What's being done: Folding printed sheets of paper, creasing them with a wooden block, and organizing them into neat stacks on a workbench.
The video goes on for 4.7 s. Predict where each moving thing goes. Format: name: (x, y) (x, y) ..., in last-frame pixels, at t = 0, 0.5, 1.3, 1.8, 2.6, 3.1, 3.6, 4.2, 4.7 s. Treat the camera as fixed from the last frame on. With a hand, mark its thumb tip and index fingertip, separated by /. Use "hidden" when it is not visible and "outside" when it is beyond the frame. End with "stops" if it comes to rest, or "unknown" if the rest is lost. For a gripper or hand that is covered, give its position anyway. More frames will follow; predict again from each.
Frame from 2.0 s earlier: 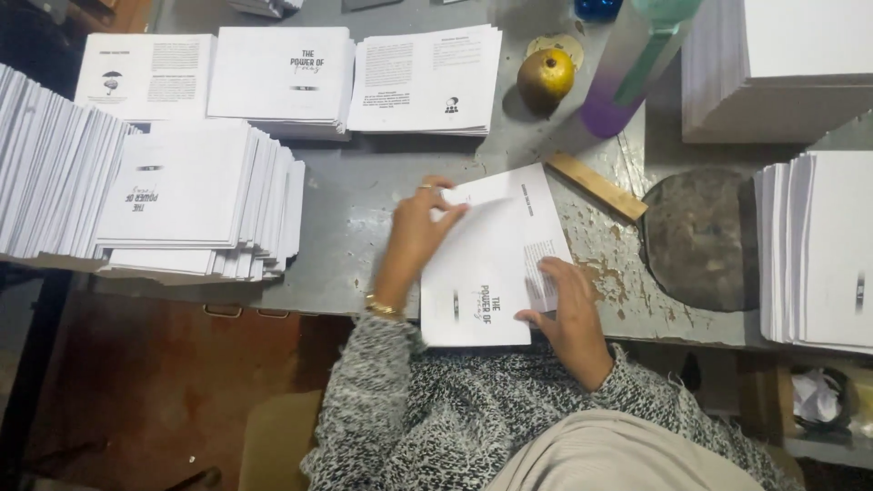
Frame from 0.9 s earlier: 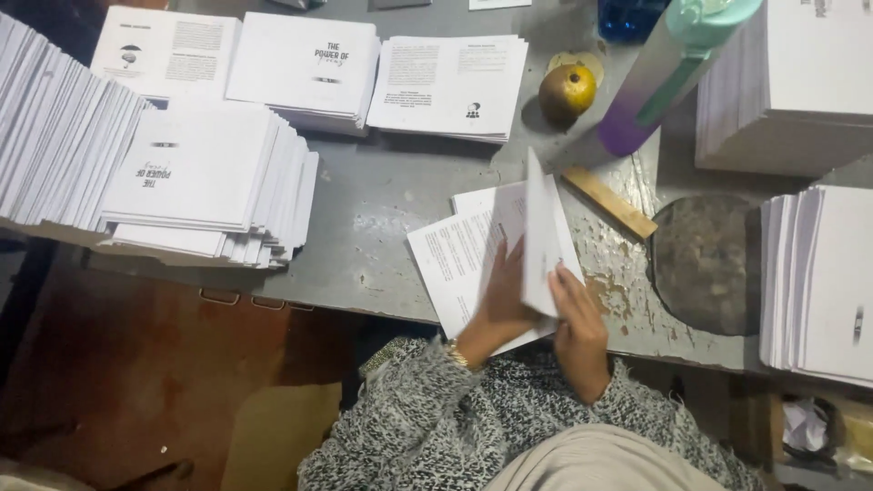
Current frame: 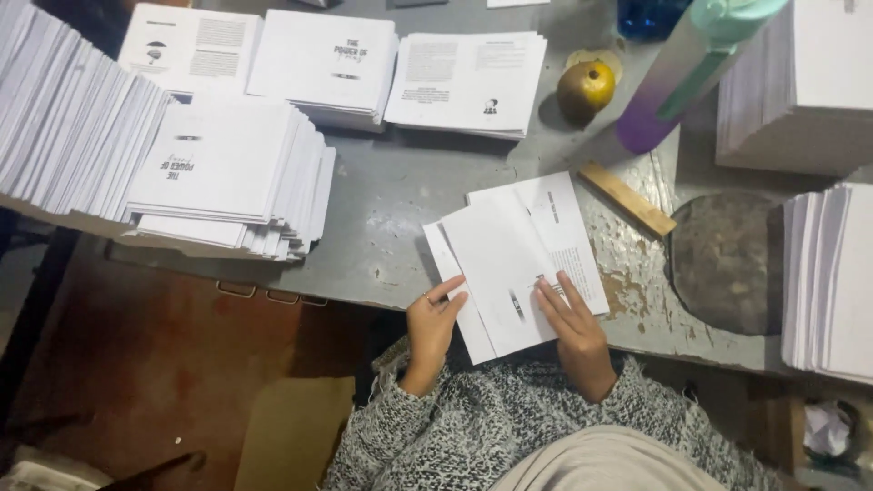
printed sheet with title page: (491, 280) (491, 286) (523, 292) (516, 312) (517, 328) (518, 324) (535, 285) (537, 270) (538, 270)
left hand: (463, 292)/(460, 275) (468, 295)/(455, 280) (472, 315)/(458, 304) (467, 322)/(448, 312) (471, 329)/(455, 325) (472, 330)/(456, 323) (475, 302)/(453, 285) (495, 278)/(481, 265) (492, 270)/(481, 262)
right hand: (556, 314)/(537, 297) (560, 321)/(526, 297) (562, 306)/(561, 285) (590, 335)/(585, 333) (595, 364)/(596, 366) (597, 363)/(600, 362) (600, 285)/(602, 280) (586, 266)/(590, 268) (587, 265)/(591, 265)

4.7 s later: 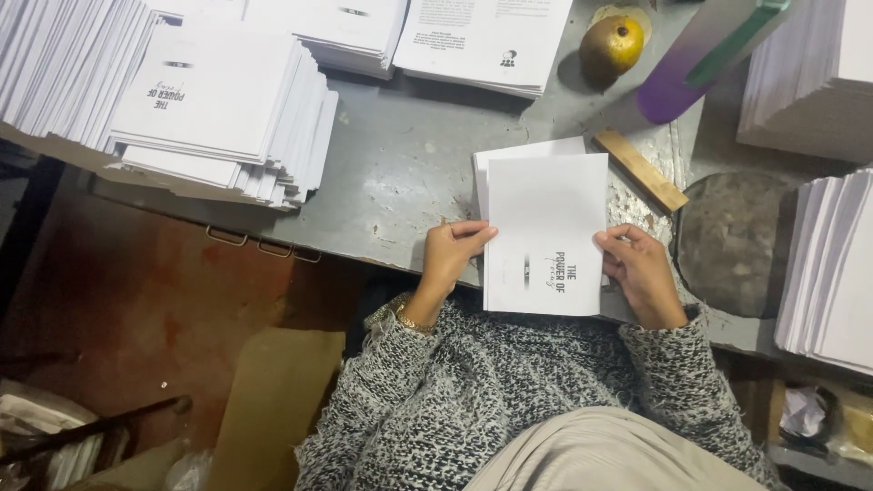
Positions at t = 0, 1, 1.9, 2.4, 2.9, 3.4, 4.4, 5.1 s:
wooden block: (641, 170) (641, 170) (641, 170) (633, 160) (617, 210) (620, 277) (627, 133) (637, 140)
printed sheet with title page: (546, 235) (524, 206) (530, 205) (531, 199) (529, 200) (529, 201) (528, 213) (523, 262)
small stack of folded sheets: (529, 147) (529, 147) (529, 147) (529, 147) (529, 147) (529, 147) (529, 147) (520, 267)
left hand: (498, 231)/(486, 223) (535, 234)/(553, 218) (554, 256)/(574, 223) (555, 257)/(572, 221) (550, 255)/(549, 190) (549, 256)/(552, 195) (540, 268)/(553, 215) (485, 307)/(489, 326)
right hand: (597, 232)/(600, 233) (572, 212)/(578, 212) (583, 207)/(584, 210) (619, 170)/(634, 155) (601, 220)/(584, 198) (609, 281)/(581, 261) (640, 143)/(628, 126) (563, 303)/(588, 263)

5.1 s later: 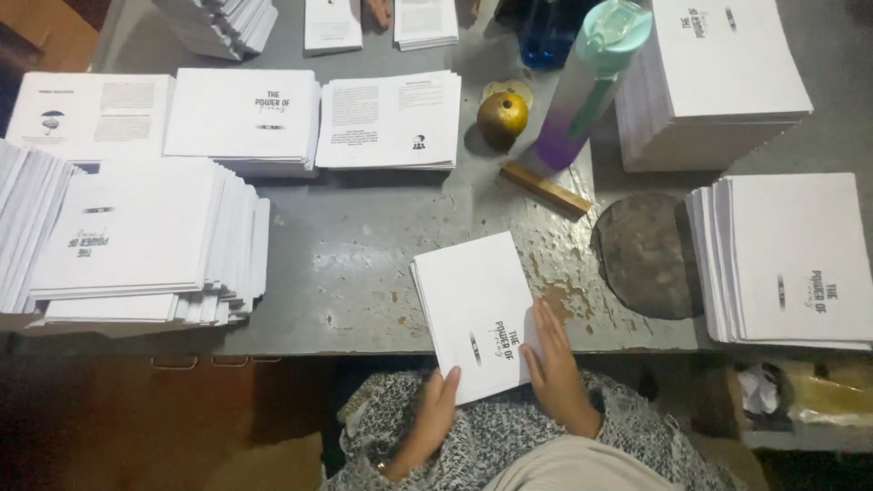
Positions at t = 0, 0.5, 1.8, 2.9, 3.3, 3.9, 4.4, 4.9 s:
small stack of folded sheets: (477, 319) (516, 324) (467, 295) (466, 312) (472, 308) (473, 308) (478, 296) (482, 298)
left hand: (453, 369)/(462, 386) (455, 370)/(459, 355) (470, 324)/(461, 337) (455, 319)/(464, 335) (448, 321)/(462, 338) (459, 332)/(461, 341) (460, 328)/(463, 334) (456, 331)/(460, 343)
right hand: (521, 348)/(533, 305) (546, 334)/(540, 311) (515, 284)/(522, 265) (513, 294)/(518, 286) (522, 293)/(530, 284) (521, 292)/(526, 279) (531, 285)/(544, 276) (525, 290)/(545, 273)

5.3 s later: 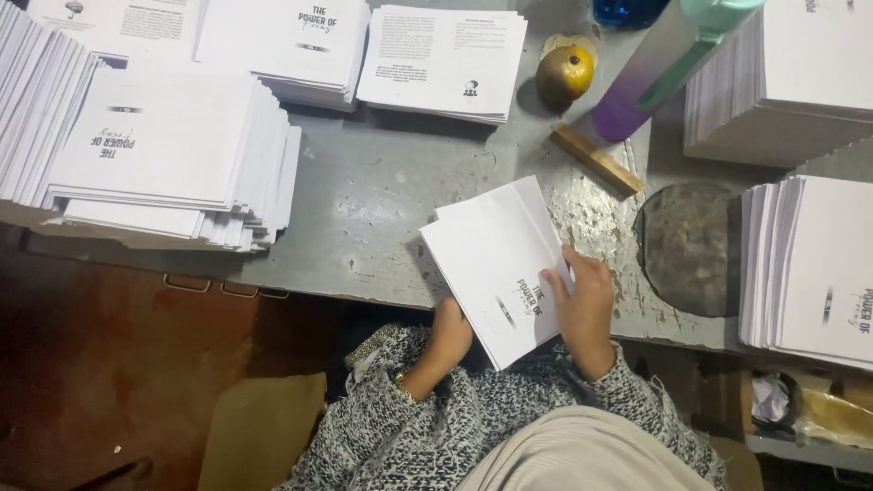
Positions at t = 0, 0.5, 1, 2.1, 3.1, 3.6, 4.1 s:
small stack of folded sheets: (501, 270) (547, 249) (514, 272) (583, 295) (666, 259) (842, 272) hidden
left hand: (476, 286)/(482, 296) (464, 276)/(480, 286) (491, 299)/(478, 312) (498, 295)/(509, 291) (535, 333)/(550, 329) (510, 307)/(524, 299) (391, 277)/(399, 257)
right hand: (545, 274)/(563, 255) (605, 259)/(617, 239) (561, 269)/(580, 240) (603, 290)/(588, 275) (764, 310)/(762, 302) outside unknown

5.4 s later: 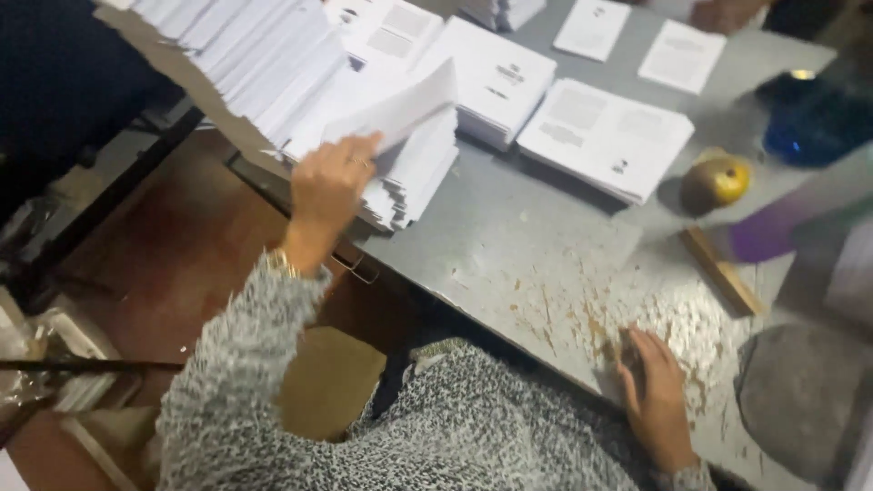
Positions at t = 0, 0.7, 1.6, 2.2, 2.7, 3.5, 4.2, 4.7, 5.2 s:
thin batch of printed sheets: (393, 116) (536, 304) (486, 231) (493, 234) (476, 230) stops
printed text sheet: hidden hidden hidden (451, 204) (553, 308) (567, 306) (572, 320) (585, 305) (593, 317)
left hand: (373, 153)/(377, 146) (480, 297)/(481, 283) (433, 246)/(427, 224) (448, 249)/(437, 238) (596, 409)/(604, 378) (586, 371)/(590, 370) (552, 280)/(545, 250) (612, 322)/(614, 294) (622, 364)/(626, 324)
right hand: (622, 370)/(630, 335) (557, 354)/(571, 324) (484, 320)/(487, 286) (473, 326)/(479, 281) (627, 353)/(658, 320) (590, 386)/(605, 364) (587, 392)/(603, 370) (597, 385)/(639, 351) (628, 382)/(626, 350)

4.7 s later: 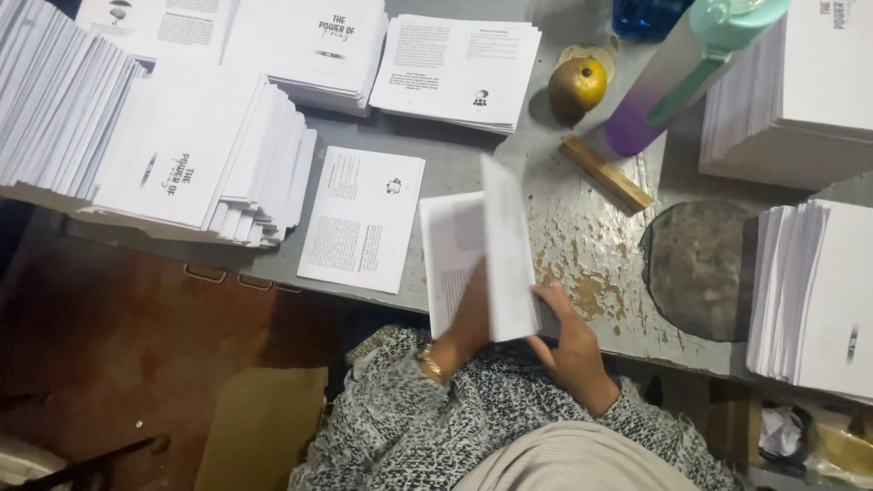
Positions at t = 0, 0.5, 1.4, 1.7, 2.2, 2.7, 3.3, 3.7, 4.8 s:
printed text sheet: (484, 259) (498, 267) (491, 289) (482, 293) (497, 287) (496, 290) (498, 295) stops
left hand: (512, 269)/(508, 238) (536, 303)/(528, 263) (446, 293)/(451, 280) (454, 298)/(444, 288) (449, 308)/(438, 295) (446, 317)/(434, 305) (451, 323)/(438, 311) stops
right hand: (520, 331)/(546, 285) (547, 316)/(535, 289) (537, 327)/(532, 296) (538, 332)/(507, 300) (532, 302)/(548, 279) (556, 302)/(557, 279) (548, 310)/(557, 283) (560, 313)/(561, 299) (564, 320)/(560, 304)

